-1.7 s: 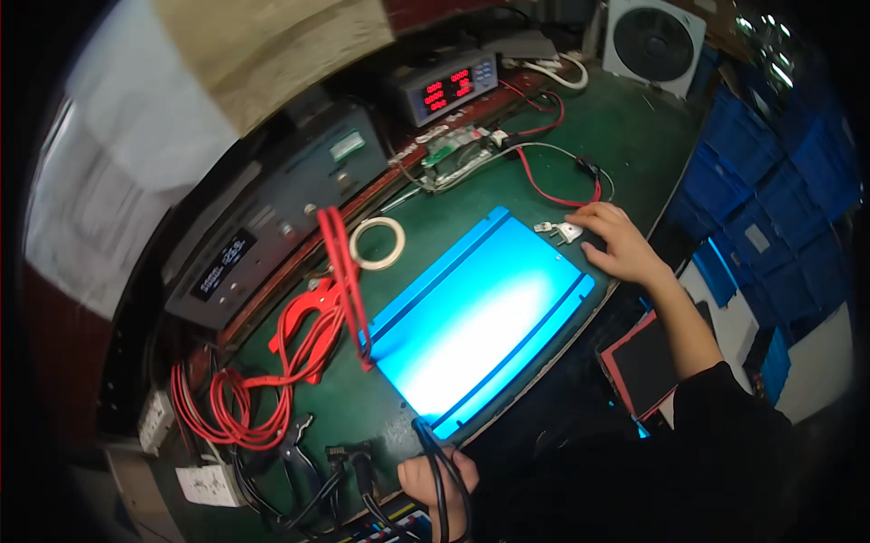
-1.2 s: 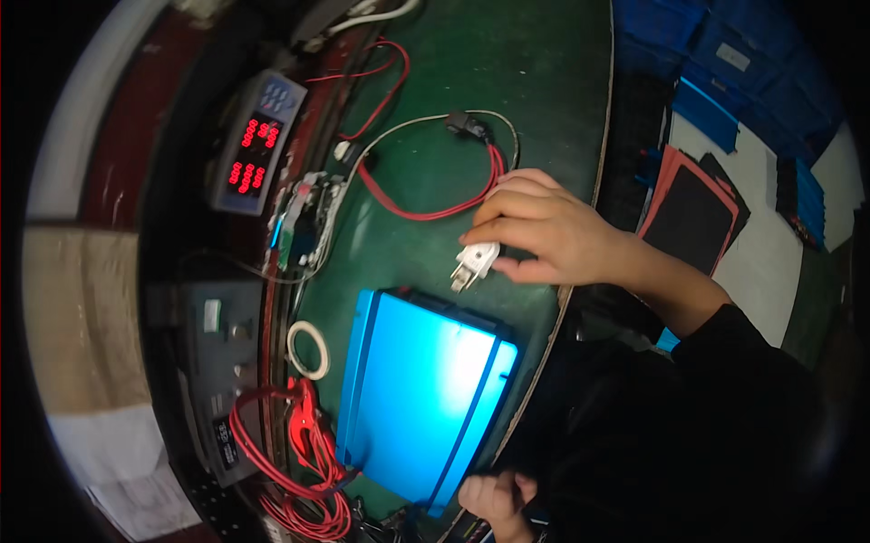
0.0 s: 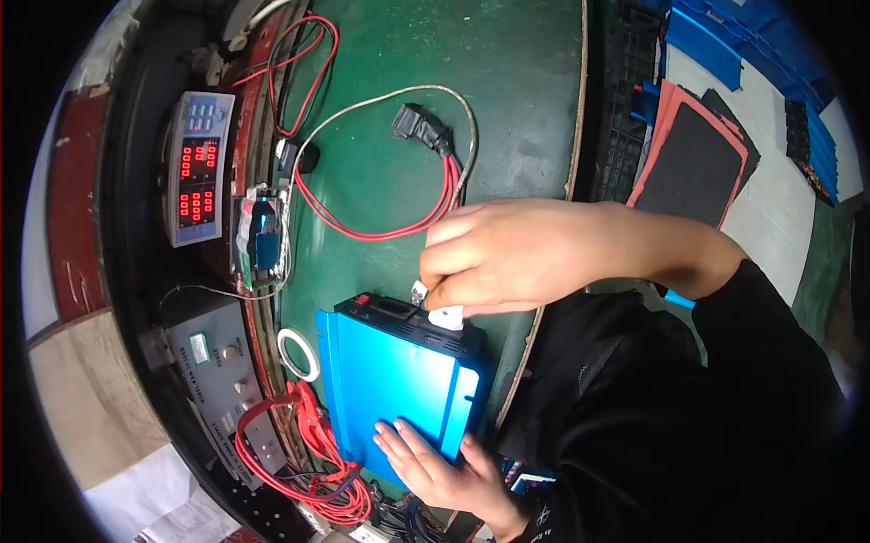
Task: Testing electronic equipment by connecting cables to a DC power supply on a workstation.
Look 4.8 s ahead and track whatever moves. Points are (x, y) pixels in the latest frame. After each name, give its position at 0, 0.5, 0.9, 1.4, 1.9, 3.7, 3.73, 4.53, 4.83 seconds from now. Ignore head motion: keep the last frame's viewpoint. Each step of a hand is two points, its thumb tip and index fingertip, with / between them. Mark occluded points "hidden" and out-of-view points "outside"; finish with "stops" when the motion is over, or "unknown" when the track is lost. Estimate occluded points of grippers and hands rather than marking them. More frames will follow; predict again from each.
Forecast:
thin grey USB cable: (398, 91) (396, 96) (400, 92) (422, 98) (414, 99) (403, 97) (403, 99) (344, 121) (344, 121)
left hand: (468, 427)/(396, 421) (461, 431)/(396, 421) (464, 431)/(396, 422) (459, 431)/(394, 422) (459, 431)/(395, 422) (451, 431)/(393, 421) (456, 429)/(394, 419) (507, 482)/(488, 482) (492, 482)/(478, 481)
right hand: (469, 315)/(444, 304) (459, 324)/(444, 310) (428, 279)/(415, 269) (460, 319)/(446, 300) (454, 326)/(443, 310) (434, 335)/(429, 314) (436, 332)/(432, 311) (427, 291)/(401, 277) (397, 285)/(359, 253)

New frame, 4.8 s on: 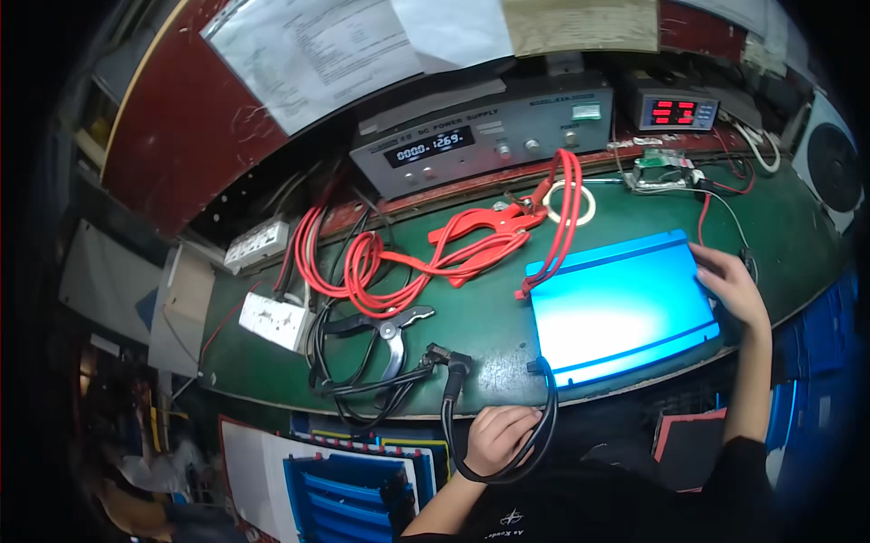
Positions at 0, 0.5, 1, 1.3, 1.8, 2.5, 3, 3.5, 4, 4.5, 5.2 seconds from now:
left hand: (529, 427)/(538, 413) (534, 428)/(537, 416) (532, 449)/(540, 443) (502, 449)/(507, 442) (302, 395)/(305, 394) (281, 340)/(271, 327) (272, 339)/(257, 325) (293, 333)/(271, 319) (295, 337)/(272, 321) (288, 343)/(267, 326) (294, 344)/(271, 327)
right hand: (699, 276)/(691, 247) (682, 259)/(682, 240) (678, 248)/(679, 234) (668, 273)/(677, 236) (625, 359)/(609, 317) (791, 254)/(803, 249) (790, 244)/(801, 244) (784, 187)/(778, 184) (531, 138)/(551, 160) (526, 143)/(532, 179) (525, 146)/(527, 171)

